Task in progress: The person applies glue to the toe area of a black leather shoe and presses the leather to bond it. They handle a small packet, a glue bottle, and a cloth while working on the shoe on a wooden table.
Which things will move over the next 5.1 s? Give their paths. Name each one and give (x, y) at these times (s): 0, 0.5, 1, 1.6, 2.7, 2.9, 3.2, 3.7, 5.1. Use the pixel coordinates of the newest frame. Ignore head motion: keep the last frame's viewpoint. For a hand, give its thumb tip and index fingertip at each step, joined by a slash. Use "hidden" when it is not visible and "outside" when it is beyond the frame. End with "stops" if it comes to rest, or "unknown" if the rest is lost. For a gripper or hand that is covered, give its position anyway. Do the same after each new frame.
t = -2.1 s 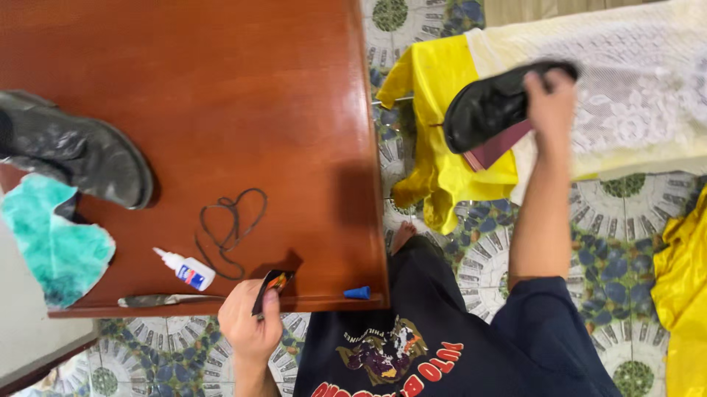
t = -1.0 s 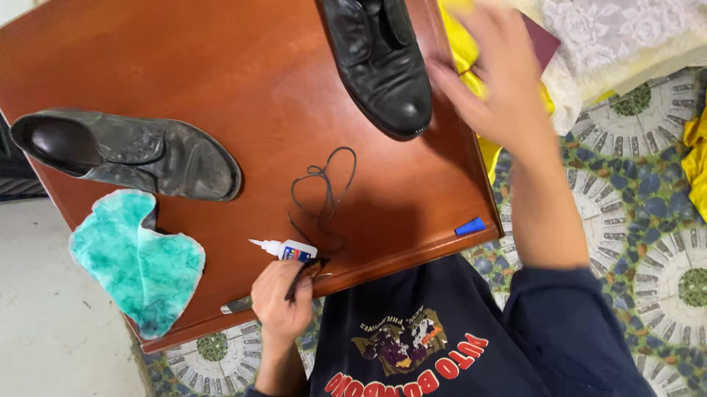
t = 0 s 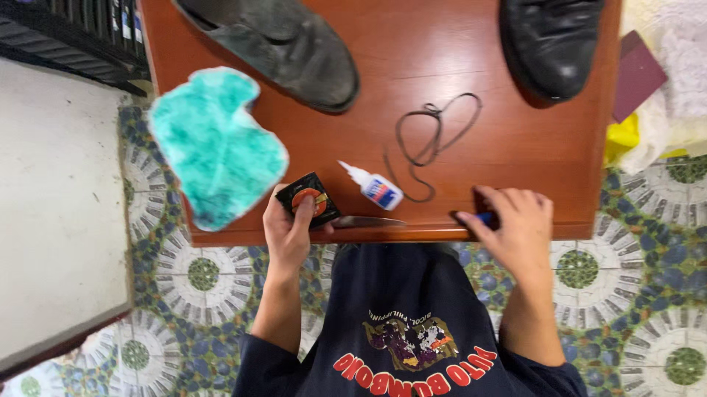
small black and orange packet: (308, 201) (317, 150) (335, 190) (338, 161) (359, 165) (346, 150) (353, 154) (349, 158) (351, 162)
blue bottle cap: (479, 219) (523, 218) stops
left hand: (309, 198)/(311, 193) (337, 156)/(345, 146) (348, 192)/(345, 190) (331, 166)/(336, 167) (340, 192)/(343, 186) (326, 169)/(332, 169) (333, 172)/(337, 168) (329, 173)/(335, 178) (337, 169)/(336, 175)
right hand: (460, 216)/(481, 191) (368, 162)/(376, 137) (357, 196)/(365, 184) (344, 188)/(356, 182) (352, 172)/(356, 166) (348, 157)/(355, 153) (342, 177)/(342, 165) (340, 172)/(341, 170) (346, 179)/(345, 168)

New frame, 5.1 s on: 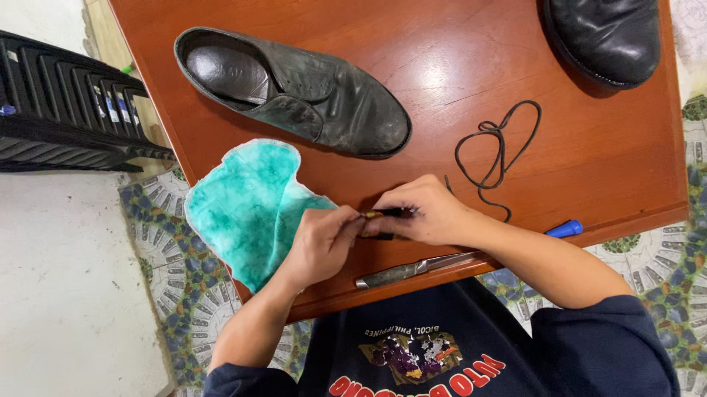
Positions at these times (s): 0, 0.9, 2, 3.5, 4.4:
dusty black leather shoe: (295, 95) (295, 95) (317, 125) (367, 151) (348, 145)
small black and orange packet: (382, 221) (434, 173) (416, 205) stops
left hand: (361, 218)/(361, 224) (325, 162)/(314, 146) (260, 108)/(300, 75) (271, 145)/(334, 124) (277, 126)/(323, 115)
right hand: (373, 228)/(370, 216) (440, 173)/(446, 146) (400, 175)/(405, 100) (473, 195)/(483, 159) (454, 164)/(465, 130)

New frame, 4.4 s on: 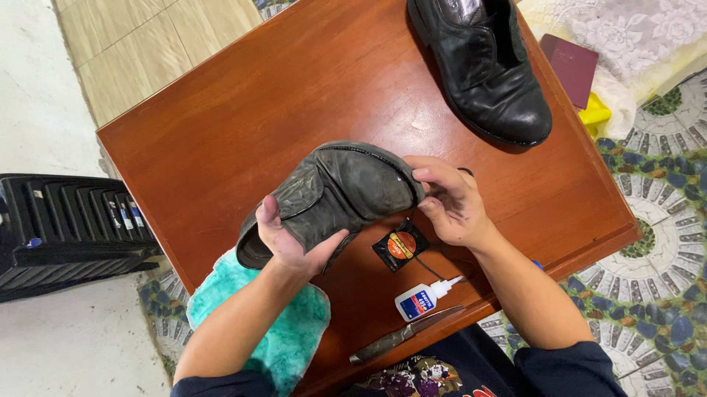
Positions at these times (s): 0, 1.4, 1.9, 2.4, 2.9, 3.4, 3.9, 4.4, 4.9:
left hand: (268, 195)/(310, 178) (269, 204)/(315, 181) (272, 214)/(305, 188) (276, 235)/(328, 180) (285, 209)/(328, 182) (293, 271)/(345, 197) (287, 285)/(333, 218) (302, 277)/(355, 192) (304, 272)/(349, 186)
right hand: (418, 201)/(418, 173) (418, 211)/(415, 180) (425, 215)/(423, 183) (435, 204)/(424, 182) (435, 208)/(424, 184) (450, 198)/(415, 173) (447, 205)/(403, 181) (435, 205)/(399, 180) (443, 207)/(401, 181)

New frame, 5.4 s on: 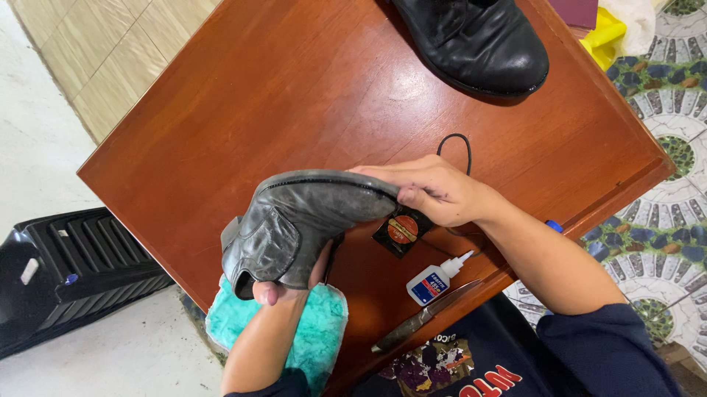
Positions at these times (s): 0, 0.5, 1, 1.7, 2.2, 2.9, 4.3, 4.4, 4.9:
dusty black leather shoe: (296, 223) (299, 218) (298, 217) (298, 224) (295, 226) (295, 228) (295, 180) (296, 179) (288, 184)
left hand: (272, 302)/(305, 212) (279, 289)/(307, 186) (273, 288)/(308, 187) (264, 284)/(309, 198) (270, 279)/(312, 198) (276, 267)/(314, 196) (276, 211)/(276, 202) (284, 235)/(262, 213) (281, 204)/(254, 205)
right hand: (399, 195)/(360, 174) (372, 201)/(363, 162) (373, 200)/(365, 161) (402, 194)/(358, 176) (394, 197)/(354, 182) (395, 195)/(354, 181) (366, 166)/(365, 155) (366, 164)/(365, 153) (362, 173)/(360, 163)

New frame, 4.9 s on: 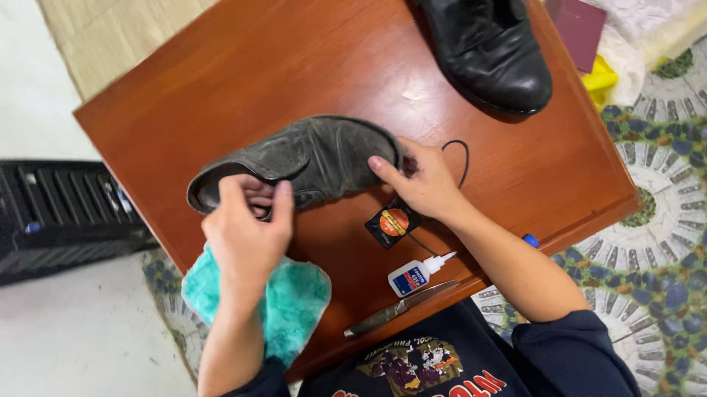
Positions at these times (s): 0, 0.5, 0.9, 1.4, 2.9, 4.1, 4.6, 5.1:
dusty black leather shoe: (296, 163) (279, 171) (283, 172) (292, 187) (311, 176) stops
left hand: (288, 182)/(260, 179) (256, 180)/(235, 195) (246, 173)/(268, 161) (239, 192)/(277, 163) (282, 164)/(312, 152) (291, 162)/(325, 148) stops
right hand: (372, 162)/(369, 152) (355, 209)/(346, 155) (394, 150)/(355, 155) (387, 163)/(355, 173) (410, 158)/(386, 162) (405, 174)/(383, 152) (410, 171)/(384, 157) (436, 243)/(431, 221)

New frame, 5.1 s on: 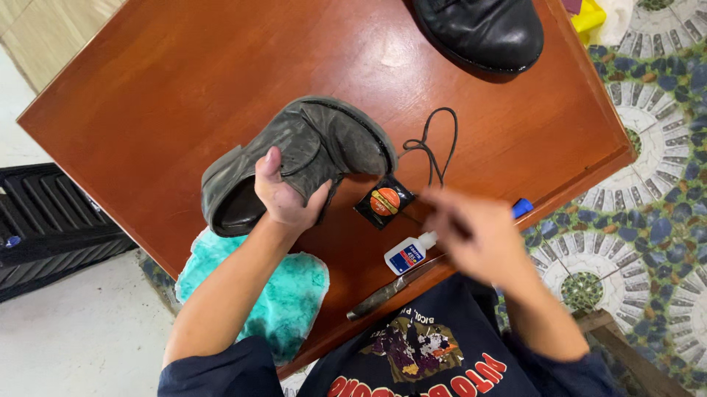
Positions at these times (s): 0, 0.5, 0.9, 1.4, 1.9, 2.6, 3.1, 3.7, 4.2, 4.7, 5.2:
dusty black leather shoe: (294, 157) (295, 154) (292, 157) (294, 160) (299, 161) (297, 173) (288, 154) (290, 144) (288, 141) (284, 139) (284, 136)
white glue bottle: (409, 254) (421, 241) (444, 228) (447, 212) (449, 212) (455, 217) (463, 192) (433, 151) (446, 119) (450, 122) (440, 169)
left hand: (272, 148)/(306, 129) (274, 141)/(308, 126) (279, 143)/(311, 124) (284, 147)/(313, 129) (294, 154)/(318, 137) (318, 201)/(357, 157) (304, 166)/(333, 134) (276, 122)/(312, 108) (271, 110)/(316, 103) (266, 99)/(317, 97) (268, 100)/(318, 96)
right hand: (429, 221)/(424, 199) (389, 256)/(405, 237) (434, 236)/(456, 230) (440, 208)/(466, 184) (444, 210)/(467, 190) (444, 216)/(463, 205) (445, 192)/(466, 180) (406, 141)/(430, 139) (418, 113)/(427, 117) (423, 123)/(428, 114) (413, 158)/(432, 150)

